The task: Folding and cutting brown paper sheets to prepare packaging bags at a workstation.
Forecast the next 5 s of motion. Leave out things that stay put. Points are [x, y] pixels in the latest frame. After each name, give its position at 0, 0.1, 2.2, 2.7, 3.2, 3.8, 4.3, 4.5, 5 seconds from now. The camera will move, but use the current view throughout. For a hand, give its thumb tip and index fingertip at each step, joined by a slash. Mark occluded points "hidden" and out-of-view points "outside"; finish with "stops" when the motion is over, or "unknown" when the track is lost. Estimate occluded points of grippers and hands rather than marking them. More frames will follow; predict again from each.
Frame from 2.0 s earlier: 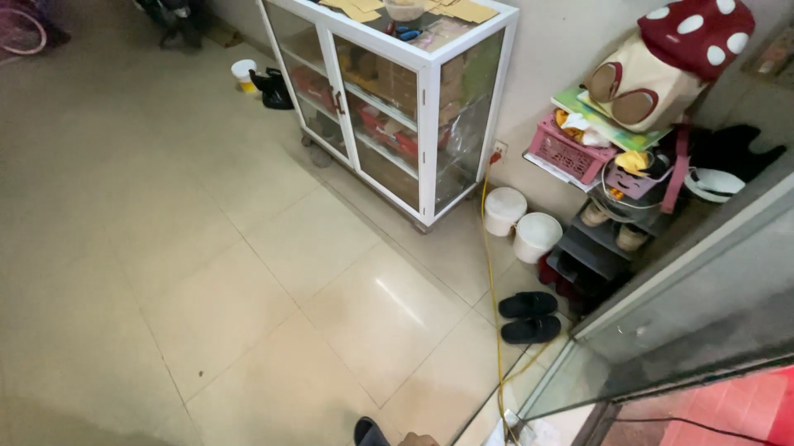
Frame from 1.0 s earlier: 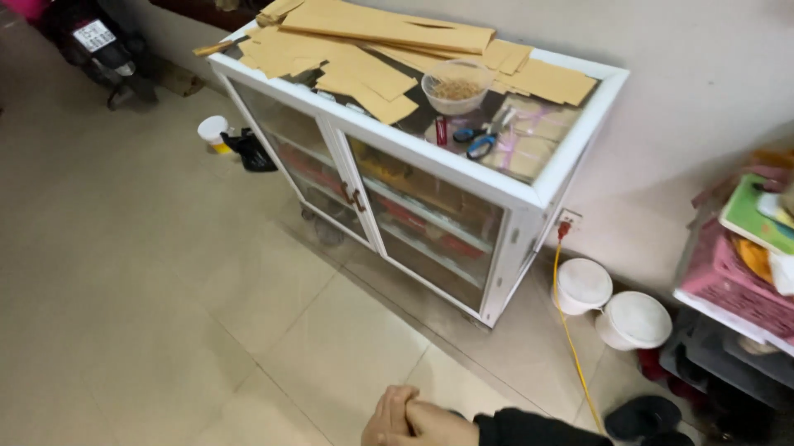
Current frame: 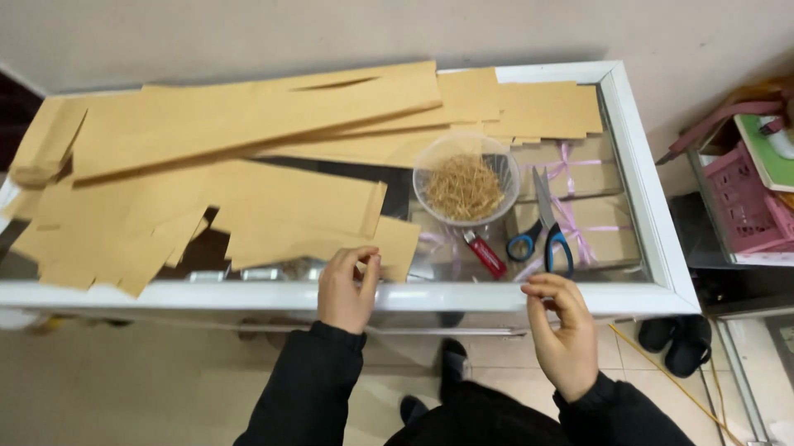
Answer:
brown paper strip with creased end: [298, 198] [299, 191] hidden hidden [378, 179] [380, 172] [388, 182] [389, 195] [347, 135]
left hand: [374, 259]/[377, 254] [371, 226]/[375, 220] unknown
right hand: [533, 295]/[522, 291] [526, 277]/[515, 277] unknown

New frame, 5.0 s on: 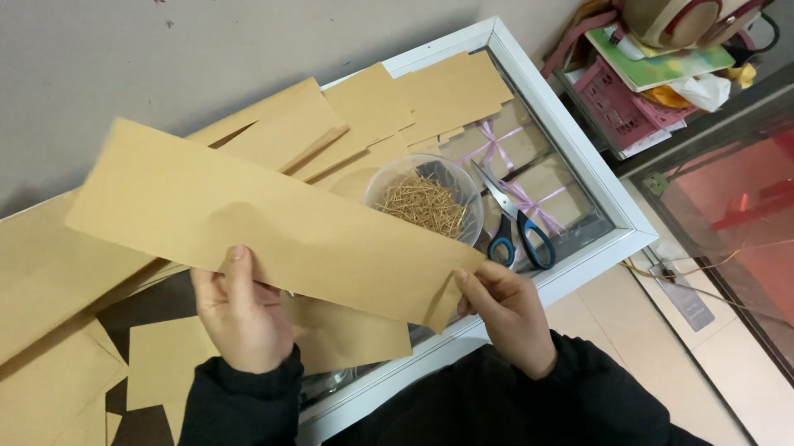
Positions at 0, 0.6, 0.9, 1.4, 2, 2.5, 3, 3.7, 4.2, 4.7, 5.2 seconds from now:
brown paper strip with creased end: [273, 225] [376, 282] [429, 305] [423, 309] [507, 354] [501, 387] [500, 392] [500, 397] [491, 391] [497, 355] [507, 343]
left hand: [237, 252]/[216, 226] [257, 225]/[227, 255] [311, 198]/[331, 186] [390, 261]/[384, 261] [466, 374]/[490, 326] [479, 352]/[487, 340] [484, 360]/[494, 346] [483, 361]/[493, 339] [474, 360]/[481, 350] [430, 312]/[429, 312] [433, 326]/[428, 325]
right hand: [460, 275]/[463, 305] [550, 364]/[527, 319] outside outside [538, 345]/[544, 326] [512, 382]/[520, 350] [516, 360]/[512, 351] [517, 364]/[510, 359] [496, 382]/[512, 384] [594, 361]/[582, 371] [598, 323]/[590, 317]

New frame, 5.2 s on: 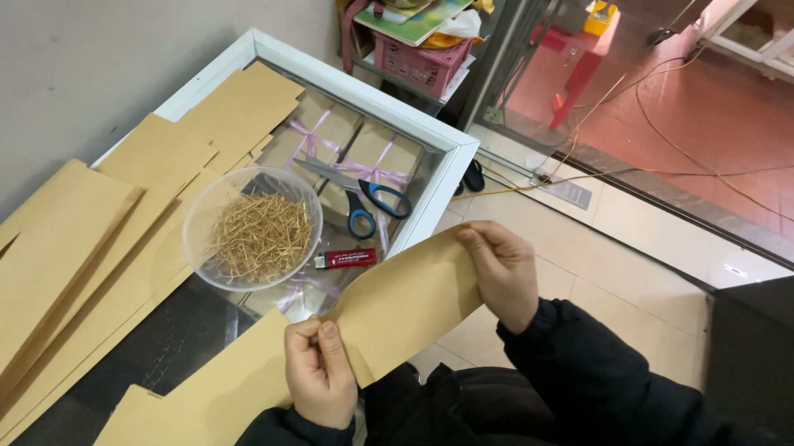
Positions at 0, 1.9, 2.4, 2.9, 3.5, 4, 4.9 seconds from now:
brown paper strip with creased end: [403, 301] [474, 295] [409, 360] [480, 225] [206, 342] [173, 284] [165, 288]
scissors with black and blue handles: [352, 186] [352, 186] [352, 186] [352, 186] [352, 186] [366, 179] [325, 266]
right hand: [462, 234]/[456, 234] [492, 282]/[500, 282] [427, 352]/[419, 345] [558, 229]/[553, 243] [372, 245]/[368, 231] [377, 210]/[388, 207] [347, 327]/[329, 260]

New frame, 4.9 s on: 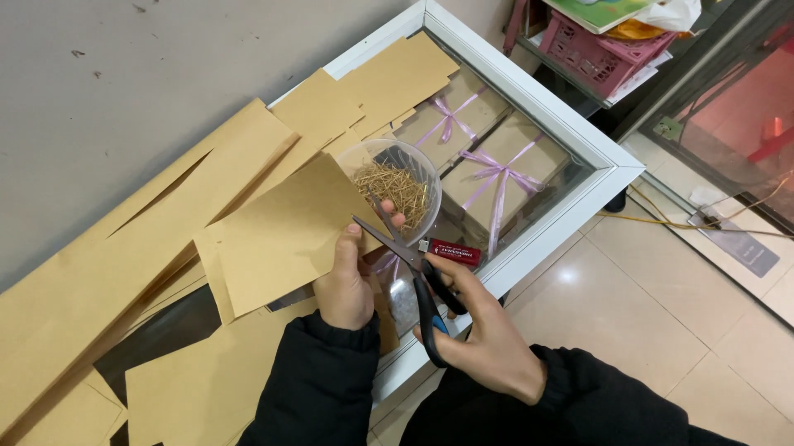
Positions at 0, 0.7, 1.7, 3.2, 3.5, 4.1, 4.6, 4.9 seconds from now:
brown paper strip with creased end: [285, 235] [290, 233] [288, 231] [304, 232] [305, 229] [305, 231] [260, 238] [172, 282]
scissors with black and blue handles: [416, 263] [414, 261] [411, 263] [402, 242] [403, 235] [402, 235] [491, 173] [483, 160]
left hand: [352, 225]/[383, 205] [352, 222]/[382, 207] [344, 221]/[367, 206] [359, 224]/[373, 225] [367, 223]/[384, 214] [367, 223]/[377, 213] [348, 212]/[352, 217] [256, 250]/[270, 241]
right hand: [418, 327]/[421, 257] [413, 323]/[421, 255] [420, 318]/[420, 255] [414, 296]/[412, 240] [400, 287]/[405, 229] [406, 284]/[406, 233] [495, 223]/[519, 173] [491, 198]/[503, 160]

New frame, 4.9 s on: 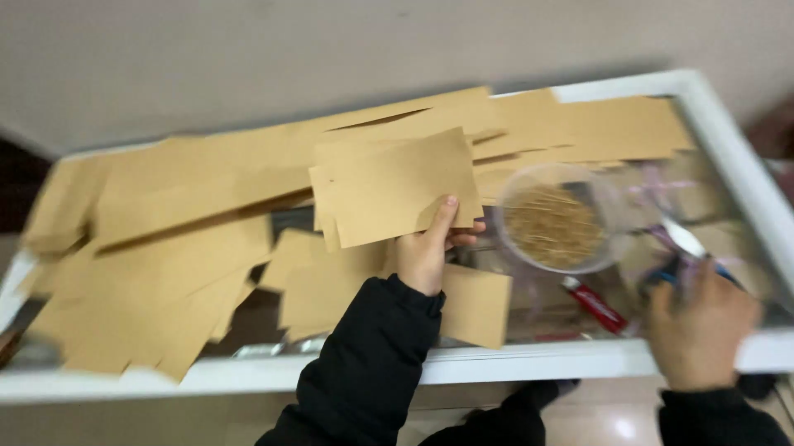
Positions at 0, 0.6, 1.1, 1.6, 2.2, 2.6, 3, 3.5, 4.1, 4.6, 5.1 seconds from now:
brown paper strip with creased end: [395, 186] [153, 301] [174, 284] [174, 284] [174, 284] hidden hidden hidden hidden hidden hidden
brown paper strip: [372, 275] [372, 275] [391, 296] [388, 291] [621, 266] [664, 314] [627, 310] [699, 332] [618, 410] [599, 404] [604, 402]
left hand: [453, 201]/[459, 201] [192, 290]/[223, 290] [372, 287]/[303, 254] [363, 290]/[331, 264] [525, 281]/[543, 252] [574, 322]/[597, 296] [572, 322]/[604, 286] [571, 323]/[622, 281] [607, 366]/[626, 349] [610, 347]/[609, 359] [613, 347]/[610, 364]
right hand: [666, 288]/[706, 261] [683, 278]/[687, 291] [672, 287]/[706, 264] [668, 289]/[703, 268] [773, 339]/[725, 302] [786, 387]/outside [689, 357]/[692, 358] [793, 396]/outside [672, 377]/[653, 340] [652, 376]/[651, 341] [640, 353]/[655, 322]

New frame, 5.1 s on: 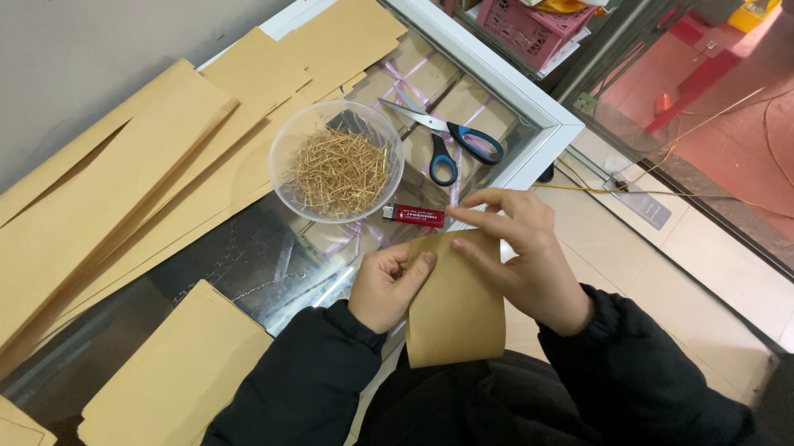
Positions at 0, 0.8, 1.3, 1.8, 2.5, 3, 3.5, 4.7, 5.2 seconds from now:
brown paper strip: [454, 301] [485, 235] [466, 270] [465, 292] [461, 294] [471, 321] [587, 133] [226, 215] [230, 214]
scissors with black and blue handles: [439, 126] [439, 126] [439, 126] [439, 126] [439, 126] [439, 126] [439, 126] [451, 139] [382, 225]
left hand: [436, 249]/[443, 262] [422, 240]/[419, 243] [413, 243]/[412, 237] [447, 264]/[444, 257] [446, 271]/[448, 267] [437, 282]/[436, 281] [448, 283]/[453, 282] [300, 183]/[320, 175] [318, 182]/[351, 183]
right hand: [452, 243]/[446, 211] [573, 202]/[561, 203] [538, 230]/[568, 203] [471, 242]/[470, 240] [514, 244]/[512, 236] [472, 277]/[475, 280] [684, 178]/[681, 183] [467, 159]/[462, 157] [391, 287]/[385, 220]

